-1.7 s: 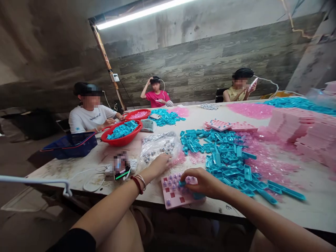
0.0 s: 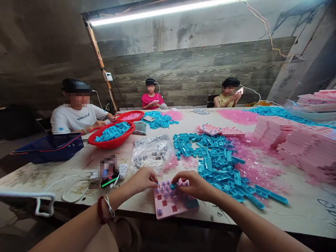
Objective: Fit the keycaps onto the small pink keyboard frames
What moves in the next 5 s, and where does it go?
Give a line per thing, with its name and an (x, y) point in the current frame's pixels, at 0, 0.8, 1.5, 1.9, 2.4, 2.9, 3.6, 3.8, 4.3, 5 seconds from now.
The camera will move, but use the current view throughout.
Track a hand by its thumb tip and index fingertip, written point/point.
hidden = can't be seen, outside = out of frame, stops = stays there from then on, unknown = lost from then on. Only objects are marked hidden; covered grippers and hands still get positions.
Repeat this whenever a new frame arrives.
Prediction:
small pink keyboard frame: (175, 199) (175, 199) (175, 200) (182, 201) stops
blue keycap: (174, 186) (173, 185) (173, 186) (181, 188) (167, 180) (165, 184) hidden hidden hidden (166, 183)
left hand: (156, 186)/(158, 185) (155, 185)/(158, 188) (154, 185)/(158, 189) (163, 186)/(165, 189) (162, 184)/(165, 179) (164, 185)/(165, 185) (166, 185)/(166, 187) (167, 186)/(167, 191) (166, 187)/(167, 187) (163, 182)/(164, 185)
right hand: (181, 187)/(172, 185) (179, 186)/(171, 185) (181, 187)/(172, 186) (188, 190)/(178, 189) (172, 182)/(168, 179) (171, 185)/(166, 184) (168, 188)/(166, 192) (169, 187)/(166, 190) (167, 188)/(167, 192) (170, 172)/(168, 174)

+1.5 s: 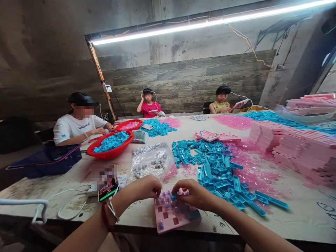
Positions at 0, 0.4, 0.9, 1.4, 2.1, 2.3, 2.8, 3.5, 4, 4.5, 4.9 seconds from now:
small pink keyboard frame: (176, 211) (184, 212) (185, 213) (185, 213) (185, 214) (183, 212) (184, 213) (184, 212) stops
blue keycap: (174, 197) (181, 198) (168, 190) (166, 194) hidden hidden hidden (166, 194) (166, 194) (166, 194) hidden
left hand: (154, 196)/(159, 201) (163, 197)/(166, 200) (162, 195)/(165, 190) (164, 196)/(166, 195) (167, 196)/(166, 198) (168, 196)/(167, 202) (166, 197)/(168, 198) (163, 192)/(164, 195) (154, 171)/(161, 167) (156, 171)/(161, 170) (172, 185)/(179, 180)
right hand: (181, 197)/(172, 196) (188, 200)/(178, 199) (172, 192)/(168, 189) (171, 195)/(166, 195) (169, 199)/(167, 203) (169, 197)/(166, 201) (168, 199)/(167, 203) (170, 181)/(168, 184) (201, 165)/(195, 161) stops

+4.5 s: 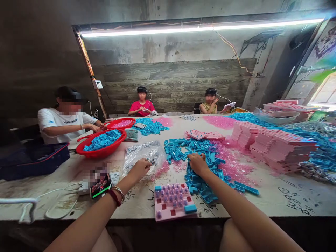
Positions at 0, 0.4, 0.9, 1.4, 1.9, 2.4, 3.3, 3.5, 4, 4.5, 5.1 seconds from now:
small pink keyboard frame: (174, 201) (174, 201) (172, 203) (159, 204) (155, 205) stops
blue keycap: hidden (189, 161) (186, 186) (177, 203) (178, 184) (181, 181) (178, 186) stops
left hand: (149, 168)/(153, 167) (164, 179)/(170, 175) (169, 192)/(178, 186) (159, 184)/(167, 177) (165, 187)/(170, 182) (166, 188)/(173, 190) (166, 187)/(170, 189) stops
right hand: (192, 160)/(187, 158) (191, 160)/(187, 156) (190, 189)/(183, 187) (182, 208)/(173, 206) (183, 187)/(174, 183) (185, 185)/(176, 183) (179, 191)/(177, 188) (181, 190)/(175, 187) (181, 191)/(176, 189) (180, 191)/(175, 190) (182, 187)/(175, 186)

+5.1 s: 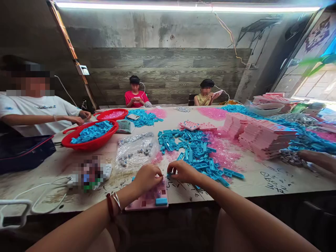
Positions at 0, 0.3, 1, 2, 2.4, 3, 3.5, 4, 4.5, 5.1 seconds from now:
small pink keyboard frame: (149, 194) (148, 193) (148, 195) (149, 194) (148, 195) (154, 187) stops
blue keycap: (169, 176) (170, 175) (162, 175) (161, 177) (162, 175) (163, 171) stops
blue keycap: hidden hidden hidden hidden hidden hidden hidden (176, 154) (154, 181) (152, 183)
left hand: (160, 177)/(163, 179) (161, 176)/(163, 180) (161, 177)/(161, 176) (162, 177)/(163, 179) (161, 177)/(162, 178) (134, 159)/(135, 159) (132, 160)/(136, 154) (146, 160)/(149, 160) (139, 179)/(141, 176) (141, 187)/(145, 187)
right hand: (174, 176)/(169, 175) (175, 176)/(169, 175) (165, 178)/(163, 177) (164, 180)/(163, 184) (163, 175)/(164, 179) (189, 152)/(185, 152) (188, 149)/(186, 149) (176, 153)/(174, 153) (157, 185)/(151, 182) (158, 184)/(151, 184)

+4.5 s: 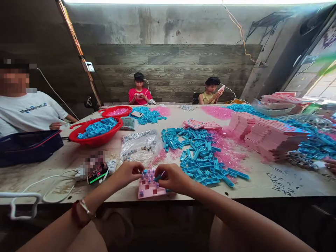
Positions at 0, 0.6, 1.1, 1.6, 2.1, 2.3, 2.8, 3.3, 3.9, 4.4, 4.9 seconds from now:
blue keycap: (158, 178) (155, 180) (155, 180) (155, 180) (154, 180) (152, 178) (142, 179) (144, 181) hidden hidden hidden
left hand: (142, 175)/(145, 172) (145, 182)/(148, 182) (144, 183)/(147, 184) (143, 182)/(146, 184) (143, 180)/(145, 183) (143, 181)/(144, 180) (140, 180)/(143, 181) (141, 182)/(141, 186) (143, 181)/(143, 188) (142, 181)/(141, 188) (140, 183)/(143, 187)
right hand: (161, 181)/(155, 178) (162, 181)/(154, 181) (160, 181)/(155, 181) (160, 181)/(155, 180) (161, 181)/(155, 180) (156, 180)/(151, 177) (144, 183)/(145, 181) (145, 184)/(146, 186) stops

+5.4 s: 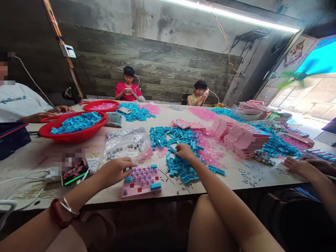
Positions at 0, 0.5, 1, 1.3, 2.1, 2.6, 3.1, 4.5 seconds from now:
blue keycap: hidden hidden hidden hidden hidden (173, 141) (146, 175) (146, 176)
left hand: (132, 169)/(138, 169) (141, 169)/(147, 169) (141, 171)/(146, 172) (142, 172)/(146, 172) (128, 154)/(131, 155) (132, 155)/(136, 156) (134, 161)/(138, 159) (130, 183)/(134, 190)
right hand: (177, 154)/(175, 150) (185, 147)/(184, 145) (195, 149)/(191, 144) (192, 148)/(193, 144) (173, 139)/(170, 136) (174, 143)/(171, 143) (154, 177)/(149, 177) (153, 177)/(149, 178)

